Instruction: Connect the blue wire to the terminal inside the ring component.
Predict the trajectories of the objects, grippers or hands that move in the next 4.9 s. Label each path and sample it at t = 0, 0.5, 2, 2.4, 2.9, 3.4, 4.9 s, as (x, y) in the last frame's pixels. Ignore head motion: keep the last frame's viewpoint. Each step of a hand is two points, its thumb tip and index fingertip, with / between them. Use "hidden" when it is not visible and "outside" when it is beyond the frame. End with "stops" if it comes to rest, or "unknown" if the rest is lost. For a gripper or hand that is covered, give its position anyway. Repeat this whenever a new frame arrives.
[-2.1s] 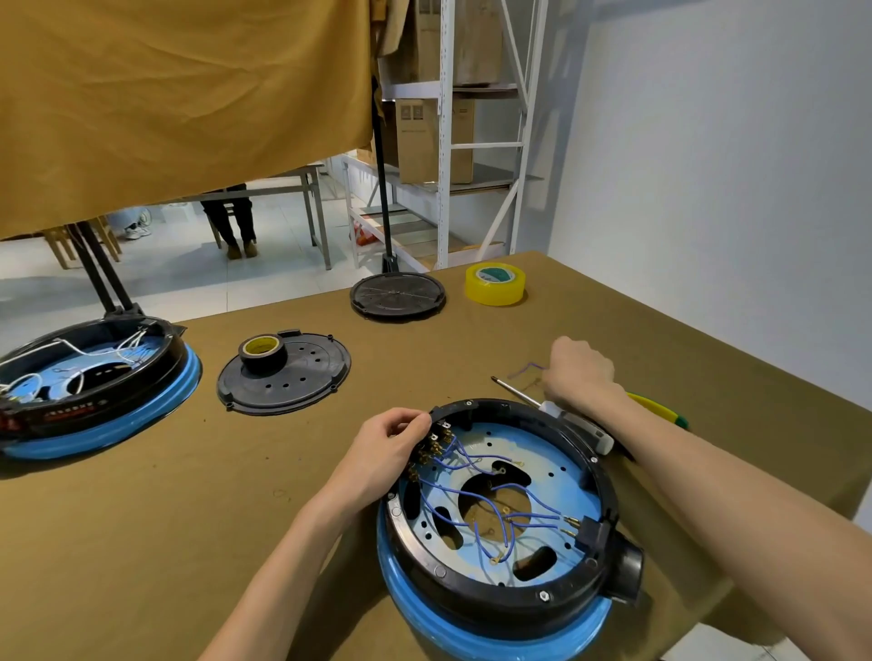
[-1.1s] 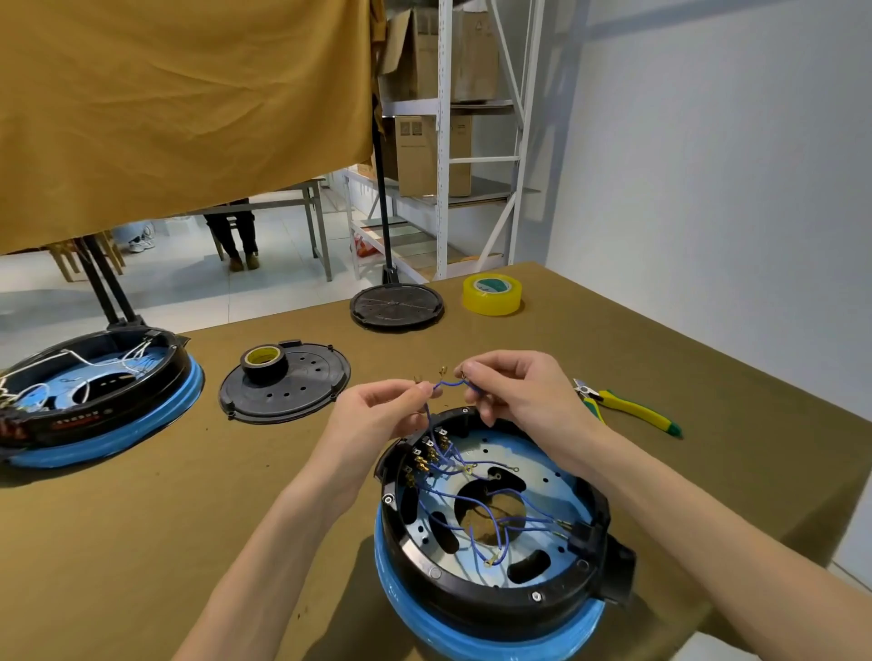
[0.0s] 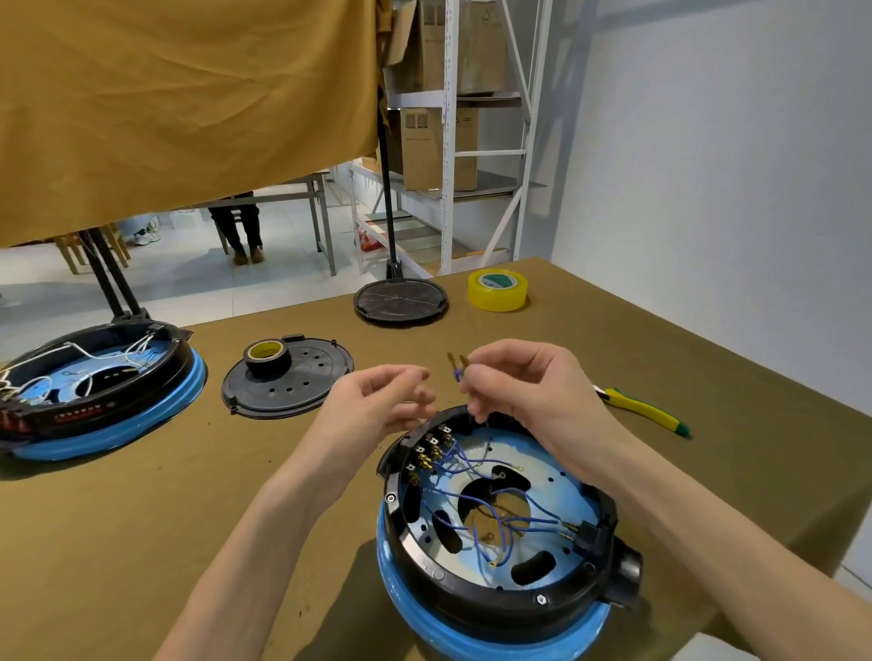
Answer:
short blue wire with brass terminals: (461, 375) (463, 396) (435, 473) stops
left hand: (422, 369)/(431, 377) (448, 409)/(456, 395) (415, 456)/(421, 425) (429, 481)/(420, 424) (432, 479)/(416, 424) (438, 474)/(432, 453) (434, 473)/(414, 445)
right hand: (464, 379)/(461, 370) (451, 423)/(464, 386) (450, 451)/(441, 482) (451, 455)/(436, 477) (453, 454)/(436, 480) (448, 462)/(436, 483) (430, 459)/(435, 467)

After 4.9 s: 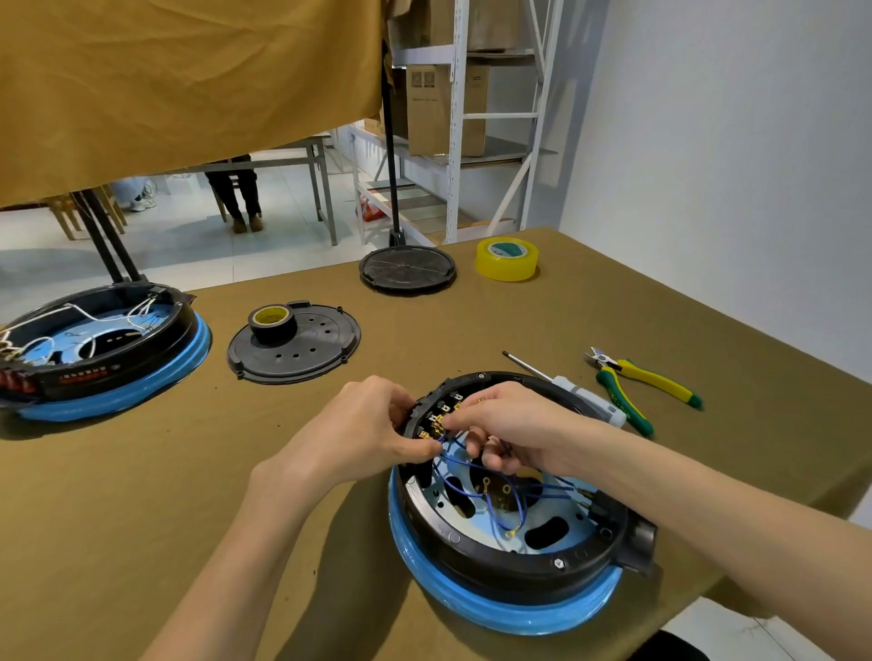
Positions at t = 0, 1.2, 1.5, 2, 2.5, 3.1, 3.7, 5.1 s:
short blue wire with brass terminals: (448, 438) (449, 440) (446, 437) (448, 438) (445, 437) (456, 426) (456, 426) (469, 420)
left hand: (447, 438)/(425, 411) (442, 436)/(422, 416) (440, 437)/(424, 424) (444, 442)/(418, 421) (443, 440)/(421, 423) (449, 437)/(444, 391) (448, 435)/(447, 396) (461, 409)/(448, 382)
right hand: (443, 425)/(448, 433) (440, 429)/(444, 434) (440, 426)/(445, 432) (444, 431)/(446, 438) (440, 426)/(443, 432) (457, 412)/(461, 425) (458, 418)/(461, 428) (472, 409)/(468, 424)

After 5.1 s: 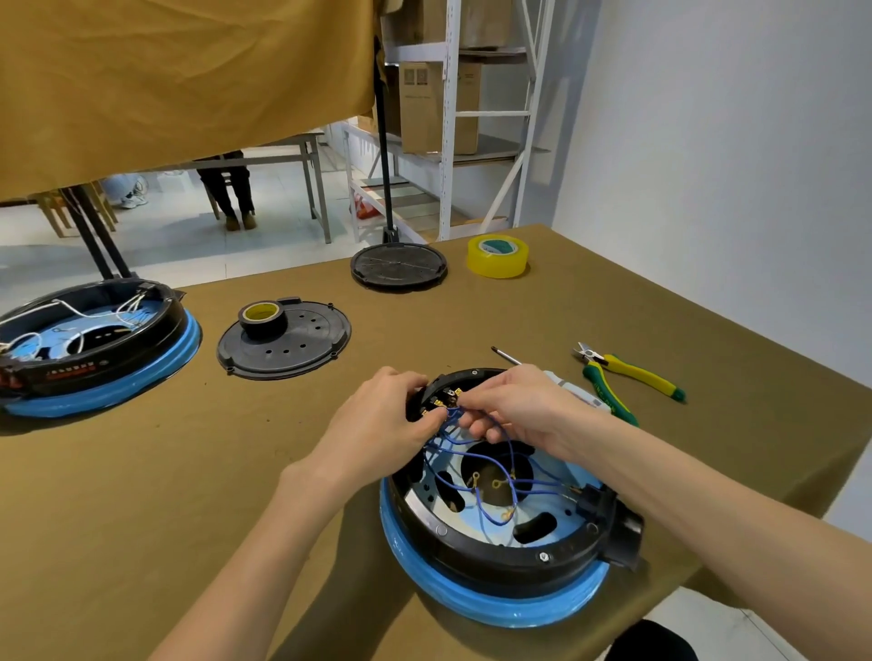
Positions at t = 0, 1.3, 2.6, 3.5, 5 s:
short blue wire with brass terminals: (456, 413) (456, 414) (483, 405) (480, 427) hidden
black and blue ring component with blue wiring: (496, 493) (495, 493) (499, 494) (499, 494) (486, 464)
left hand: (448, 402)/(436, 377) (446, 403)/(445, 370) (468, 447)/(466, 419) (479, 440)/(480, 436) (399, 388)/(421, 367)
right hand: (459, 402)/(455, 417) (460, 403)/(455, 415) (504, 421)/(502, 415) (487, 428)/(480, 428) (480, 434)/(481, 386)

